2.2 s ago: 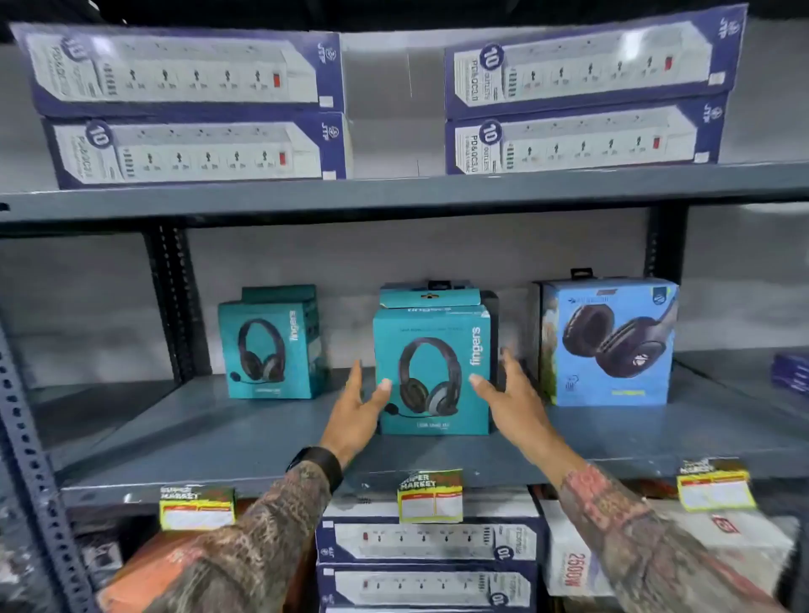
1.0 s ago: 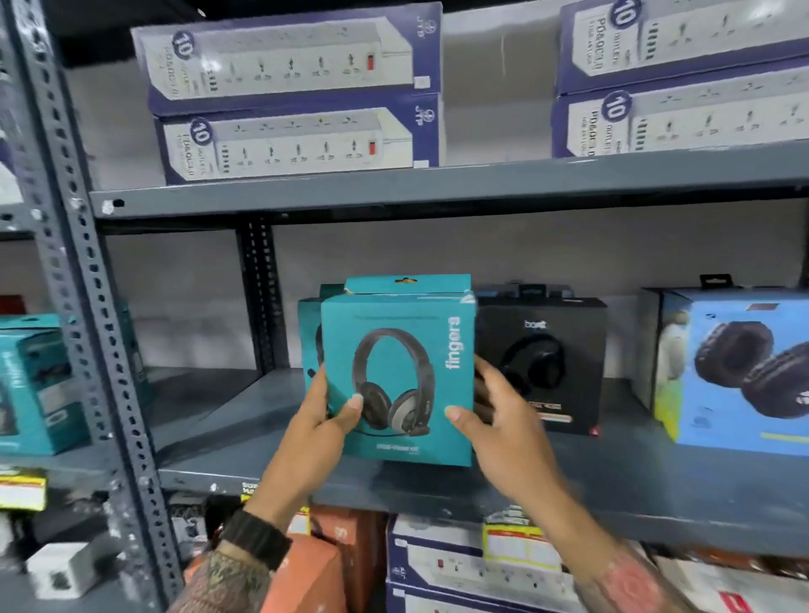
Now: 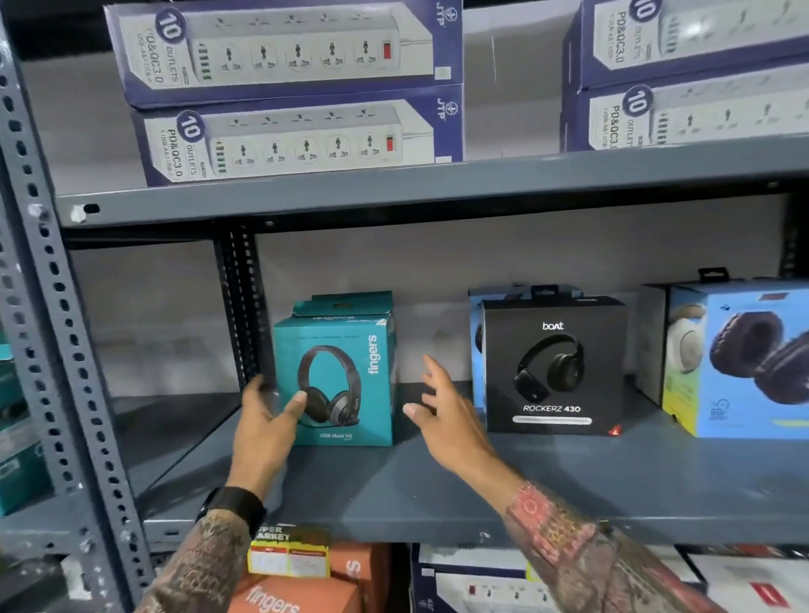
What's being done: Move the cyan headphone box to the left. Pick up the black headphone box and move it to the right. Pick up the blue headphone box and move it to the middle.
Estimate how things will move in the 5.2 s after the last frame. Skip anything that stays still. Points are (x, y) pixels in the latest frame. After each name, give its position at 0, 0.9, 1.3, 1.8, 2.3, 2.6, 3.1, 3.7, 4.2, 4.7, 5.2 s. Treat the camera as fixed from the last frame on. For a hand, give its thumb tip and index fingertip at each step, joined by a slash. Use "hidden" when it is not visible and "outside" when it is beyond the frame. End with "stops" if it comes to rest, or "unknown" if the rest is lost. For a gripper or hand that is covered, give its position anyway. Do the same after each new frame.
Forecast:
black boAt headphone box: (554, 367) (540, 368) (578, 372) (557, 384) (381, 406) (373, 407) (357, 413) stops
blue Zebronics headphone box: (748, 360) (748, 360) (748, 360) (748, 360) (748, 360) (748, 360) (748, 360) (744, 361) (740, 368) (691, 376) (559, 354)
left hand: (302, 394)/(270, 374) (505, 394)/(484, 358) (518, 387)/(501, 337) unknown
right hand: (409, 405)/(426, 351) (605, 392)/(613, 358) (670, 398)/(676, 356) (653, 409)/(660, 358) (456, 427)/(462, 380) (444, 430)/(450, 385) (607, 397)/(615, 355) outside outside outside (631, 383)/(629, 345)

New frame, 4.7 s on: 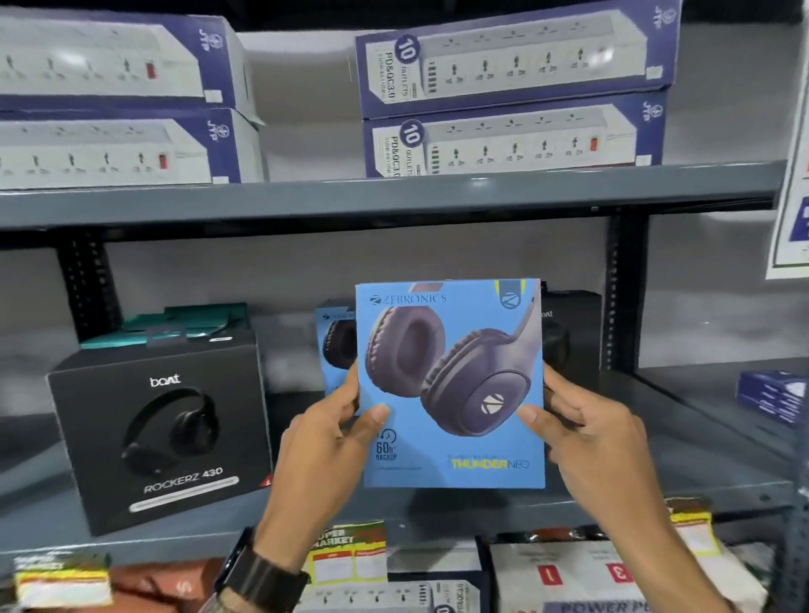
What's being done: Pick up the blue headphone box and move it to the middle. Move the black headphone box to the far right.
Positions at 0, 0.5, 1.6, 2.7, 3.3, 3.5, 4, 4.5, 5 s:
black boAt headphone box: (164, 430) (164, 430) (164, 430) (561, 373) (561, 371) (559, 373) (546, 370) (570, 389) (576, 389)
blue Zebronics headphone box: (451, 384) (374, 364) (370, 377) stops
black boAt headphone box: (571, 335) (571, 335) (571, 335) (571, 335) (571, 335) (529, 303) (525, 301) (548, 304) (556, 304)
left hand: (379, 405)/(374, 350) (332, 375)/(330, 358) (69, 466)/(10, 433) (506, 397)/(485, 349) (500, 366)/(481, 358) (480, 342)/(522, 359) (481, 337)/(517, 350) (509, 354)/(534, 364) (506, 361)/(534, 370)
right hand: (527, 408)/(530, 356) (430, 391)/(432, 355) (232, 437)/(267, 387) (622, 406)/(623, 354) (637, 357)/(640, 352) (644, 331)/(600, 356) (608, 337)/(586, 354) (637, 372)/(627, 379) (664, 369)/(646, 373)

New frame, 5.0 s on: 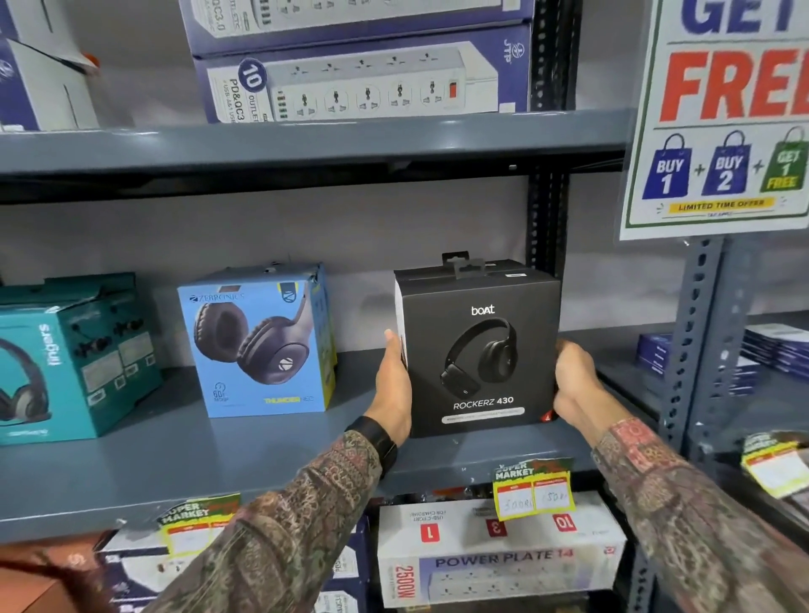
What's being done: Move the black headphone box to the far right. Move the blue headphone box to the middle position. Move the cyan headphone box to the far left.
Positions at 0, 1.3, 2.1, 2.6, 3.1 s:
black boAt headphone box: (480, 354) (529, 351) stops
blue Zebronics headphone box: (253, 346) (264, 349) (233, 382) stops
black boAt headphone box: (458, 269) (388, 327) stops
blue Zebronics headphone box: (265, 270) (261, 270) (219, 284) (163, 283) (163, 283)
left hand: (385, 329)/(423, 337) (177, 307)/(241, 321) (119, 339)/(193, 343) (5, 378)/(36, 372) outside
right hand: (550, 334)/(531, 338) (326, 299)/(298, 324) (317, 325)/(271, 347) (253, 356)/(239, 345) (76, 327)/(121, 331)

